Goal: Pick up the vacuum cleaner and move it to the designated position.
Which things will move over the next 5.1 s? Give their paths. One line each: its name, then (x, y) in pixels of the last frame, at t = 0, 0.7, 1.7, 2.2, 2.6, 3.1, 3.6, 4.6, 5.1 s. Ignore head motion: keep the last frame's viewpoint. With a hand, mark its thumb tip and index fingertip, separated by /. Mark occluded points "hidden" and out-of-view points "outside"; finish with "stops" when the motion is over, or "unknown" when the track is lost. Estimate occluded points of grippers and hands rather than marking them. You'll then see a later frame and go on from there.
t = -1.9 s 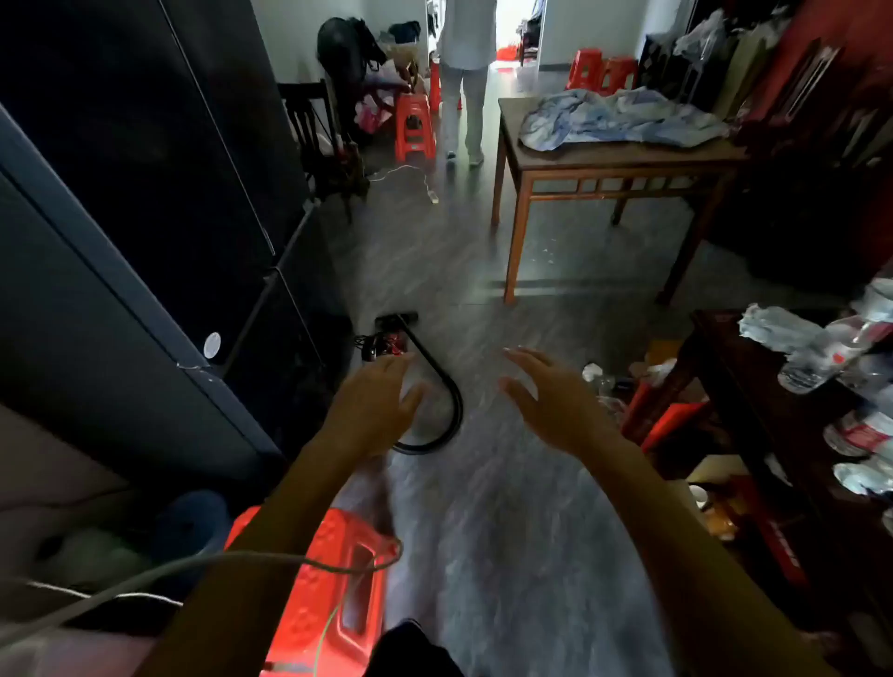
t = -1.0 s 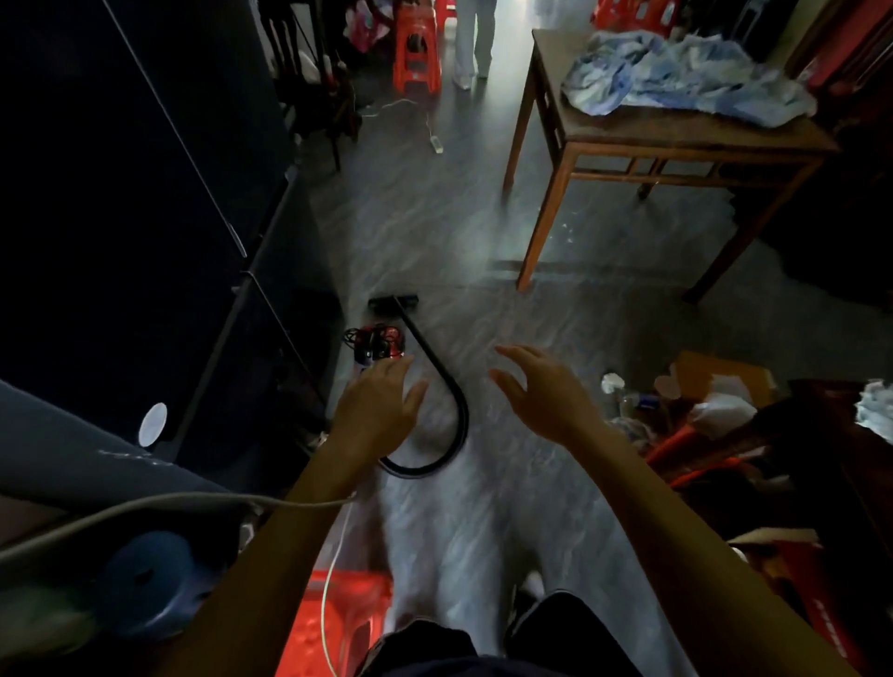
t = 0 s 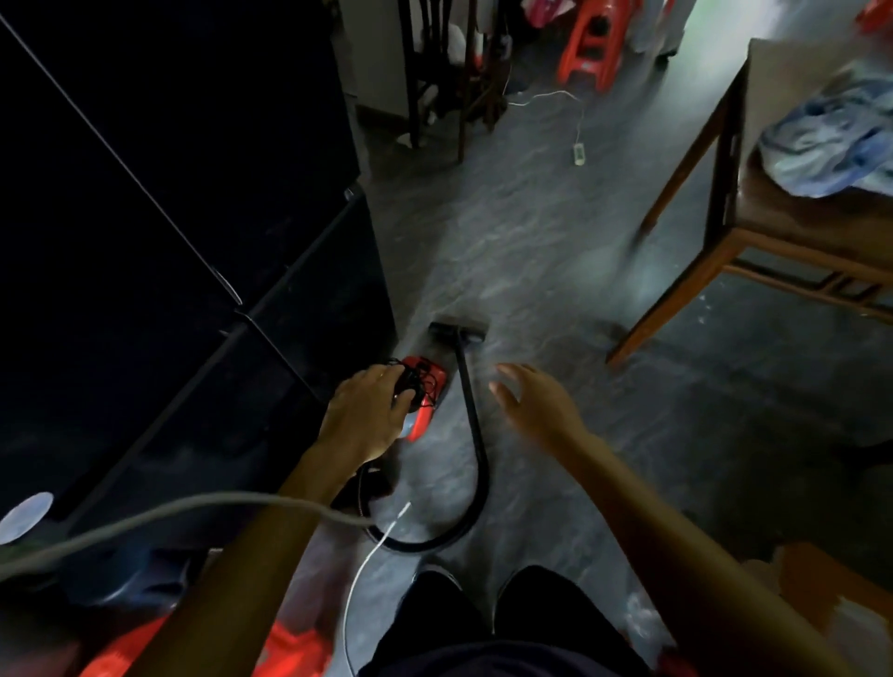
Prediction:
red canister vacuum cleaner: (420, 392) (420, 392) (441, 361) (511, 222) (516, 117) (519, 85) (570, 96) (601, 159) (602, 166)
black vacuum wand with floor head and hose: (467, 394) (467, 394) (490, 355) (565, 229) (573, 136) (585, 104) (614, 129) (608, 200) (606, 215)
black power cord with plug: (412, 380) (412, 380) (431, 352) (499, 205) (506, 95) (517, 63) (568, 81) (601, 152) (602, 160)
left hand: (411, 389)/(398, 367) (423, 369)/(413, 358) (433, 366)/(428, 357) (493, 213)/(494, 201) (500, 84)/(501, 81) (512, 52)/(515, 51) (554, 78)/(559, 75) (591, 150)/(596, 150) (585, 160)/(594, 159)
right hand: (496, 380)/(498, 364) (451, 370)/(454, 367) (480, 356)/(485, 356) (549, 226)/(552, 230) (559, 126)/(564, 131) (565, 94)/(565, 100) (595, 121)/(592, 126) (591, 199)/(586, 206) (591, 216)/(588, 230)

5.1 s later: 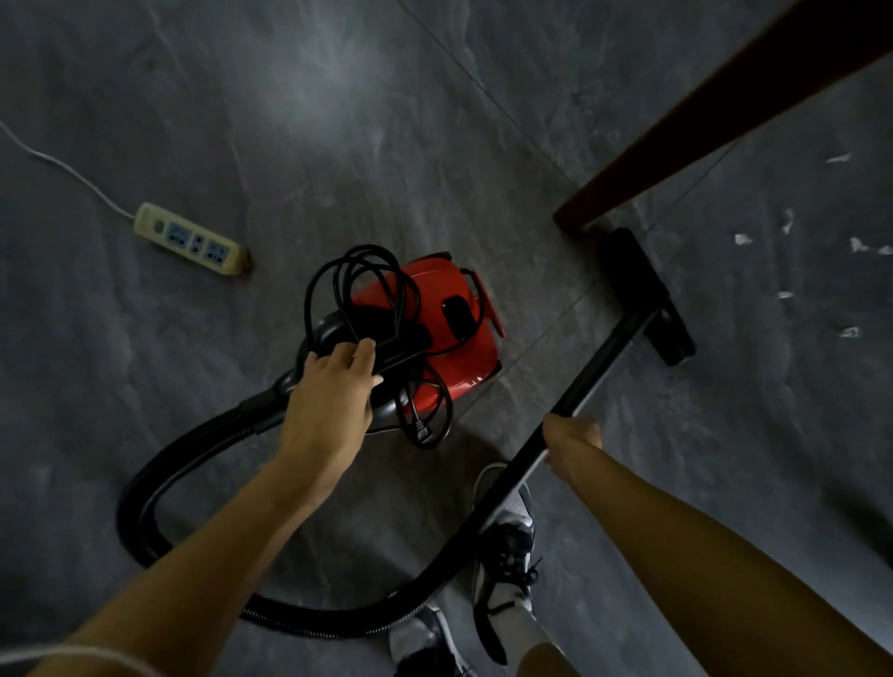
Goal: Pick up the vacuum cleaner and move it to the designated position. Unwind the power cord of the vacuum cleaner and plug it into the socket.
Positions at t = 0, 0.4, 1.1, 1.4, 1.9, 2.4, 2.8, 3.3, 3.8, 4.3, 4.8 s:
black vacuum wand with floor head and hose: (579, 394) (588, 424) stops
black power cord with plug: (380, 328) (373, 327) (406, 402) (489, 444) (561, 503) (420, 366) (318, 572) (391, 345) outside (267, 536) (314, 411)
left hand: (358, 407)/(359, 358) (371, 410)/(354, 343) (391, 415)/(340, 346) (396, 420)/(353, 344) (516, 447)/(501, 436) (429, 443)/(475, 477) (289, 497)/(324, 556) (203, 300)/(280, 377) (604, 303)/(609, 313) (95, 294)/(202, 344) (85, 443)/(138, 396)
right hand: (537, 418)/(557, 427) (447, 371)/(445, 373) (409, 428)/(423, 435) (535, 491)/(539, 506) (595, 496)/(593, 483) (479, 408)/(431, 438) (481, 391)/(455, 413) (396, 369)/(400, 279) (504, 120)/(434, 204) (410, 601)/(400, 587) (511, 524)/(522, 532)

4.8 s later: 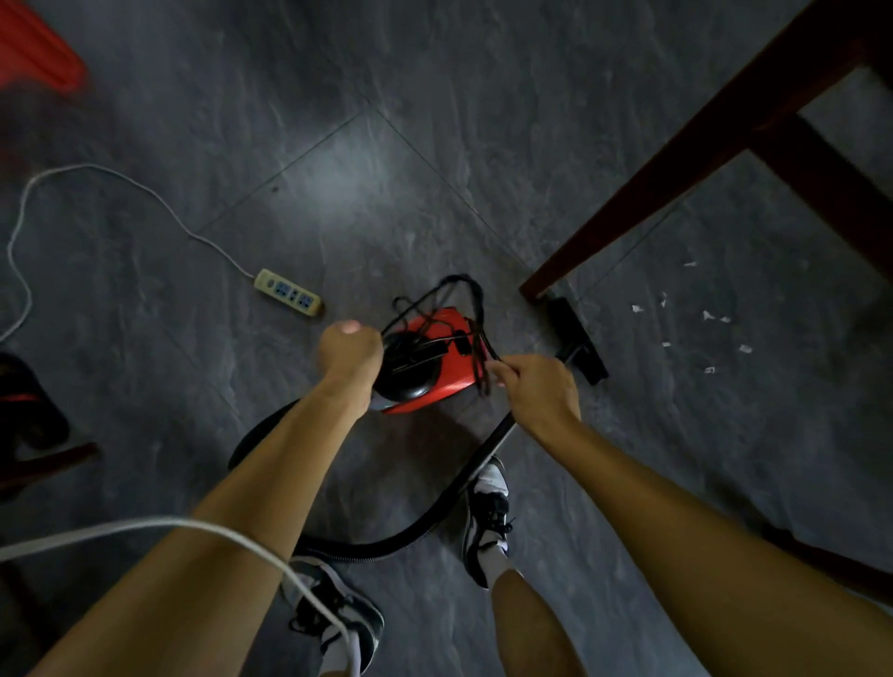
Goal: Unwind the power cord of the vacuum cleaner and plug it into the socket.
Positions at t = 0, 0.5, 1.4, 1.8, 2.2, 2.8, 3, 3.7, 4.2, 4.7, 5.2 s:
black power cord with plug: (449, 314) (355, 302) (237, 248) (58, 12) (183, 120) (341, 331) (356, 340) (356, 335) (354, 328) (323, 337) (323, 337)
left hand: (370, 335)/(374, 328) (358, 338)/(338, 334) (201, 326)/(207, 309) (168, 278)/(176, 271) (182, 250)/(192, 253) (248, 287)/(257, 281) (265, 309)/(272, 300) (265, 307)/(273, 293) (256, 284)/(262, 272) (210, 198)/(212, 179) outside
right hand: (490, 357)/(493, 376) (373, 346)/(365, 313) (256, 262)/(282, 217) (131, 50)/(148, 65) (192, 119)/(211, 132) (287, 299)/(296, 312) (299, 307)/(303, 320) (301, 302)/(312, 305) (293, 296)/(308, 303) (264, 177)/(269, 202) (184, 2)/(227, 80)

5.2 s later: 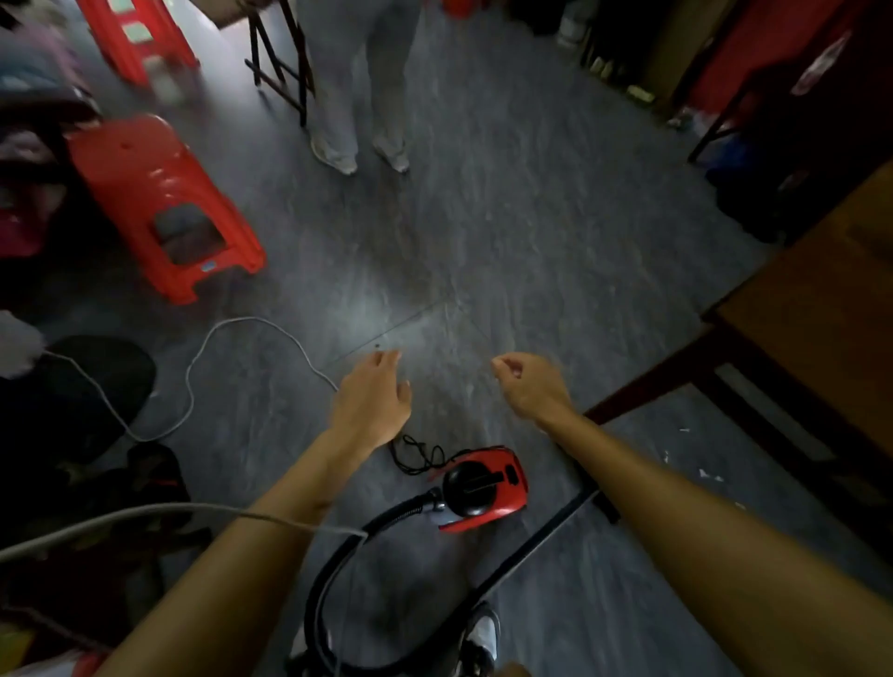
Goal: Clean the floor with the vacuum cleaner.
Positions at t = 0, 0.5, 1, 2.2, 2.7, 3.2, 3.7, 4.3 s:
black vacuum wand with floor head and hose: (547, 530) (547, 530) (547, 530) (559, 524) (577, 520) (592, 532) (583, 515) (648, 513)
left hand: (408, 375)/(397, 345) (497, 501)/(487, 451) (637, 574)/(619, 525) (520, 484)/(512, 470) (519, 487)/(513, 477) (509, 507)/(505, 475) (508, 511)/(500, 480) (629, 511)/(627, 491)
right hand: (496, 358)/(491, 369) (624, 513)/(607, 513) (724, 623)/(703, 631) (547, 528)/(568, 526) (565, 520)/(583, 518) (581, 531)/(602, 530) (574, 517)/(593, 513) (642, 514)/(663, 515)

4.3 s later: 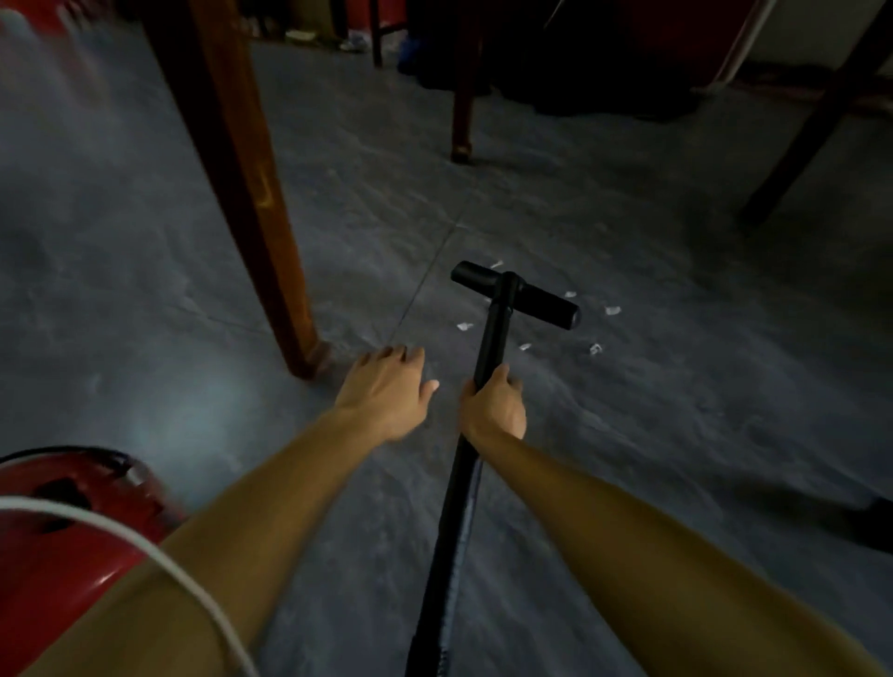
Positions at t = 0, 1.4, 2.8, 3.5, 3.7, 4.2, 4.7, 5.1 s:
black vacuum wand with floor head and hose: (487, 370) (413, 427) (573, 346) (427, 453) (502, 389) (522, 303) (466, 320) (481, 320)
left hand: (433, 376)/(416, 344) (436, 354)/(424, 354) (526, 341)/(512, 337) (422, 393)/(415, 392) (428, 387)/(418, 387) (449, 365)/(439, 350) (444, 343)/(443, 354) (420, 359)/(418, 360)
right hand: (476, 377)/(513, 359) (402, 459)/(432, 413) (550, 369)/(577, 340) (420, 482)/(439, 428) (491, 409)/(514, 367) (504, 303)/(521, 281) (456, 335)/(463, 301) (471, 321)/(485, 294)

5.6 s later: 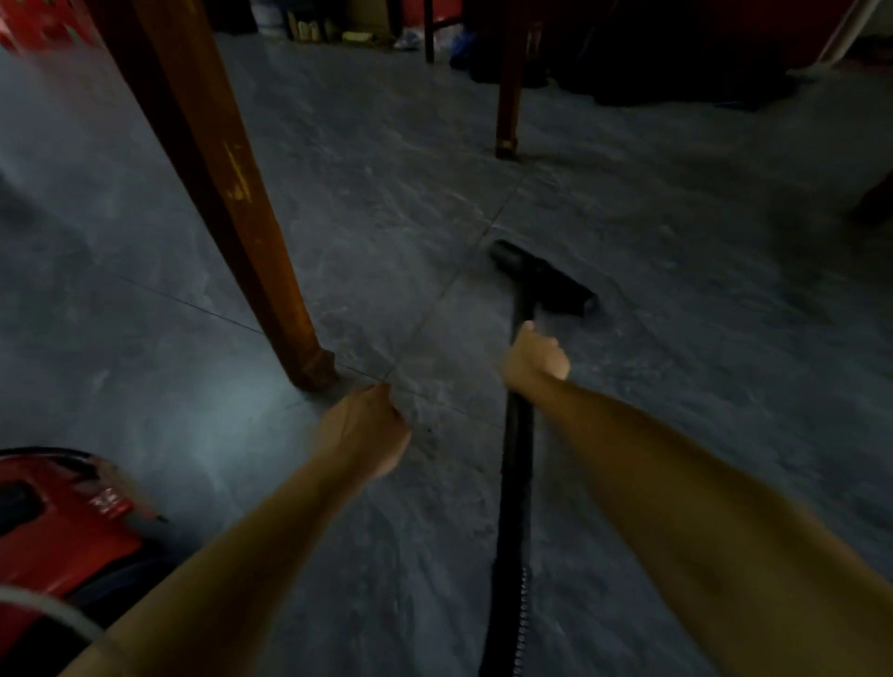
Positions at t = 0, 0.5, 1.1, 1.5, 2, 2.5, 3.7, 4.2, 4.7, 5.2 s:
black vacuum wand with floor head and hose: (522, 363) (592, 406) (649, 418) (876, 563) (620, 501) (441, 426) (449, 339) (517, 278) (667, 268) (570, 259)
left hand: (398, 403)/(401, 399) (617, 388)/(597, 369) (705, 391)/(677, 375) (693, 433)/(667, 425) (551, 441)/(542, 440) (443, 409)/(438, 389) (417, 309)/(405, 298) (493, 275)/(487, 279) (513, 253)/(500, 255) (540, 264)/(526, 260)
right hand: (519, 350)/(538, 319) (584, 406)/(605, 368) (638, 411)/(664, 385) (880, 543)/outside (620, 491)/(640, 458) (440, 407)/(449, 397) (435, 336)/(462, 316) (507, 276)/(526, 255) (647, 250)/(655, 252) (568, 252)/(578, 248)

